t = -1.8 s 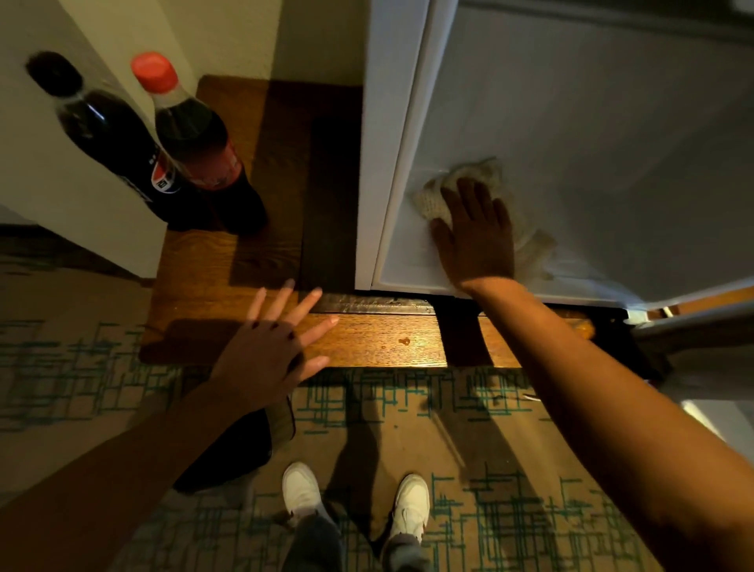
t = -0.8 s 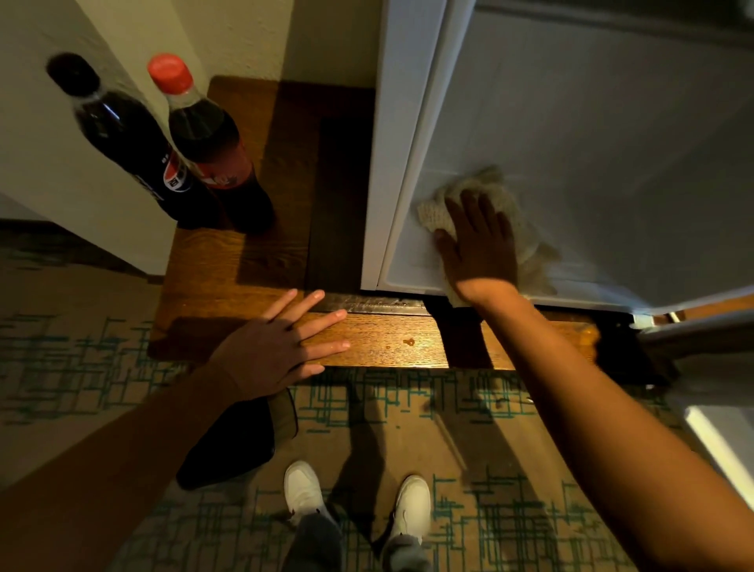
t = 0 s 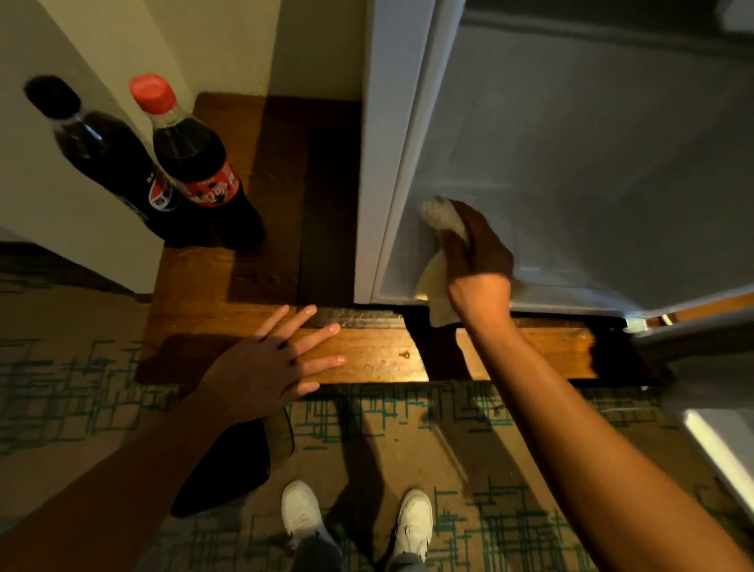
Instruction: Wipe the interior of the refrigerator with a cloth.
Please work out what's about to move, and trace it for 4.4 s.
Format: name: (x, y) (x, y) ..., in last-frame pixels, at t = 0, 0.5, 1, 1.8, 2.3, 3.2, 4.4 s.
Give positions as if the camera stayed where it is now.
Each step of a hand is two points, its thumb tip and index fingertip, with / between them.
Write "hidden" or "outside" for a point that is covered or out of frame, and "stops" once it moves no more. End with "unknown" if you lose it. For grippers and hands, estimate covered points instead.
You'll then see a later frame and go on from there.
yellow cleaning cloth: (445, 257) (454, 231) (444, 278) (464, 282) (458, 354) (473, 405) (324, 365)
left hand: (314, 380)/(340, 350) (314, 380)/(338, 350) (316, 379)/(338, 351) (315, 380)/(337, 347) (314, 382)/(335, 347) (436, 368)/(454, 342) (216, 347)/(200, 306)
right hand: (450, 234)/(453, 206) (393, 224)/(400, 206) (433, 239)/(431, 214) (426, 305)/(409, 288) (451, 324)/(448, 302) (508, 328)/(491, 303) (337, 320)/(325, 306)

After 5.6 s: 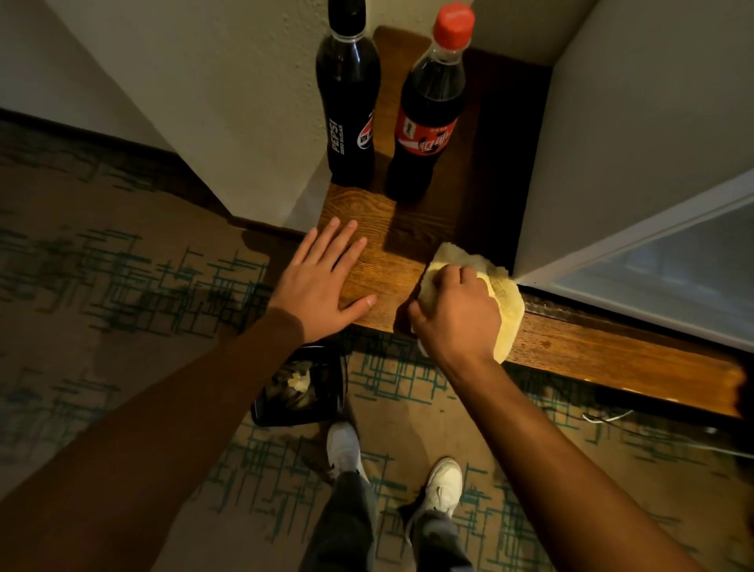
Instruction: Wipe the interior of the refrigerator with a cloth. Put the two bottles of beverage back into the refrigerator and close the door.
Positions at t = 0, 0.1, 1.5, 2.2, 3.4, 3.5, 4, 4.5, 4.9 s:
yellow cleaning cloth: (475, 297) (473, 298) (442, 297) (439, 309) stops
Pepsi bottle with black cap: (350, 100) (350, 100) (350, 100) (350, 100) (348, 134) (357, 151) (397, 183) (614, 328) outside
Coca-Cola bottle with red cap: (428, 112) (428, 112) (428, 112) (428, 112) (438, 144) (438, 153) (523, 228) outside outside
left hand: (372, 294)/(359, 234) (371, 293)/(357, 234) (372, 295)/(359, 236) (305, 163)/(296, 139) (369, 164)/(348, 81) (373, 185)/(361, 102) (438, 219)/(403, 106) (717, 399)/(681, 260) outside
right hand: (414, 300)/(441, 282) (418, 290)/(427, 278) (402, 299)/(419, 263) (457, 129)/(482, 109) (411, 163)/(447, 107) (412, 177)/(452, 110) (493, 266)/(562, 179) outside outside

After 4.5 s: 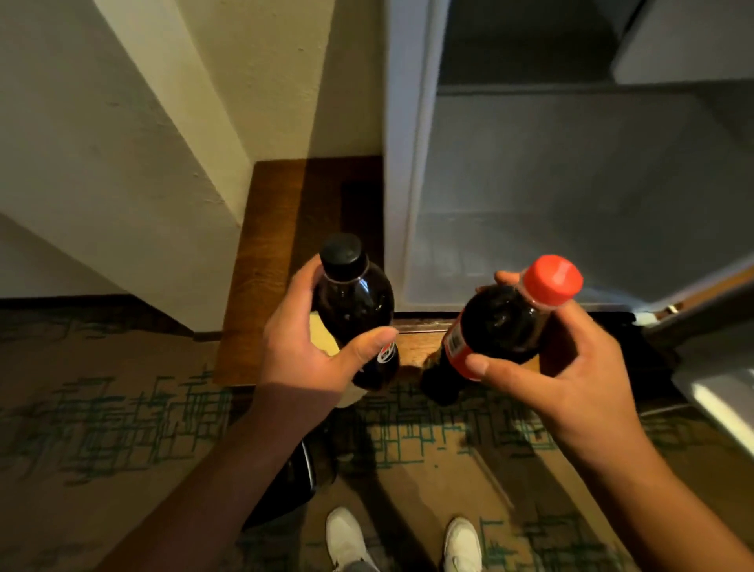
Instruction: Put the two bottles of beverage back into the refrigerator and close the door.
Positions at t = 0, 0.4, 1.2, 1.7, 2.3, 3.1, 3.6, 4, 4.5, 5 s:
Pepsi bottle with black cap: (358, 313) (480, 315) (523, 214) (501, 190) (482, 186) (490, 193) (483, 197) (482, 196) (481, 210) (481, 210)
Coca-Cola bottle with red cap: (492, 330) (636, 357) (656, 232) (628, 207) (605, 190) (605, 187) (607, 193) (607, 194) (600, 208) (600, 208)
left hand: (388, 333)/(347, 258) (526, 345)/(483, 264) (565, 227)/(521, 168) (532, 198)/(500, 144) (506, 183)/(470, 140) (511, 204)/(485, 141) (505, 212)/(476, 150) (508, 210)/(477, 151) (532, 212)/(487, 155) outside
right hand: (472, 374)/(495, 284) (614, 388)/(647, 317) (630, 253)/(671, 198) (607, 218)/(643, 178) (586, 197)/(628, 152) (583, 199)/(634, 147) (581, 202)/(639, 155) (583, 202)/(637, 158) (647, 216)/(670, 197) outside

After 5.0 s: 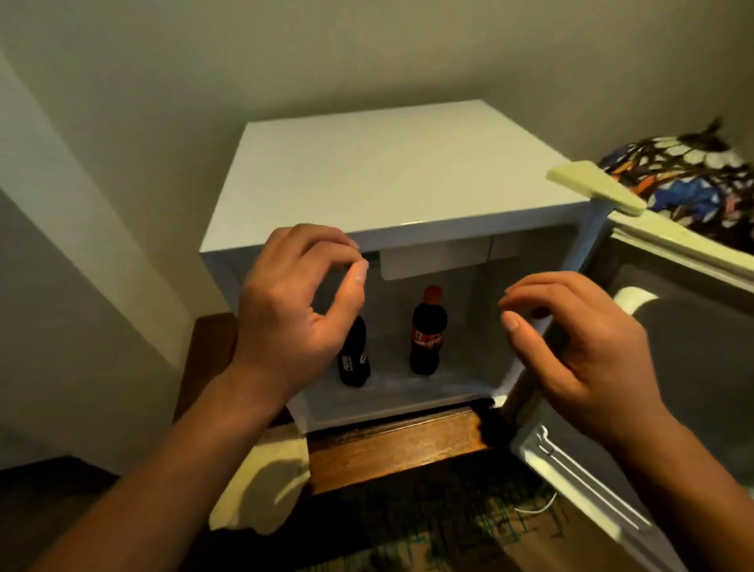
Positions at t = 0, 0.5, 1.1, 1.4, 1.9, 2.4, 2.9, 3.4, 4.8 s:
white mini refrigerator door: (672, 377) (672, 377) (672, 377) (672, 377) outside outside outside outside (272, 436)
left hand: (352, 262)/(352, 264) (381, 207)/(370, 174) (450, 198)/(437, 166) (448, 203)/(436, 174) (445, 206)/(434, 175) (447, 204)/(433, 176) (446, 207)/(429, 185) (364, 218)/(387, 202) (322, 221)/(350, 193)
right hand: (511, 316)/(506, 305) (697, 255)/(737, 191) outside outside outside outside outside (668, 536)/outside (293, 315)/(419, 274)

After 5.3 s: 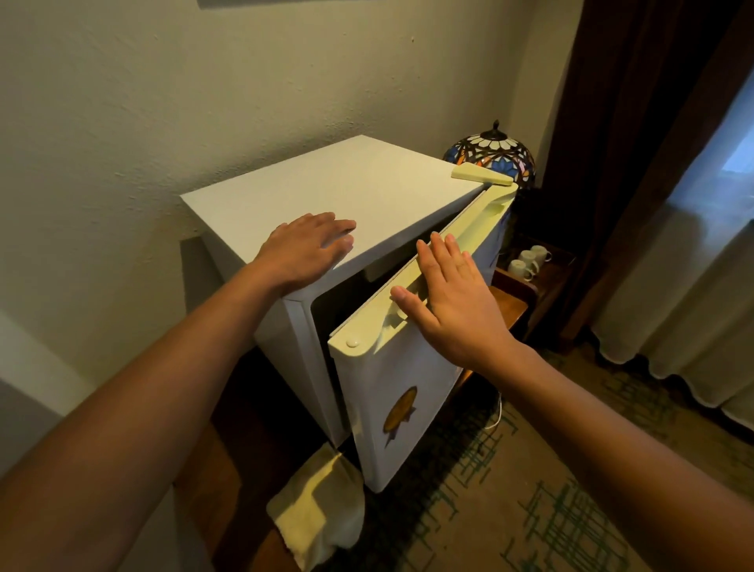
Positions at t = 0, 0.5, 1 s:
white mini refrigerator door: (424, 336) (411, 321) (411, 320)
right hand: (397, 285)/(420, 235) (373, 277)/(397, 228) (374, 278)/(394, 232)

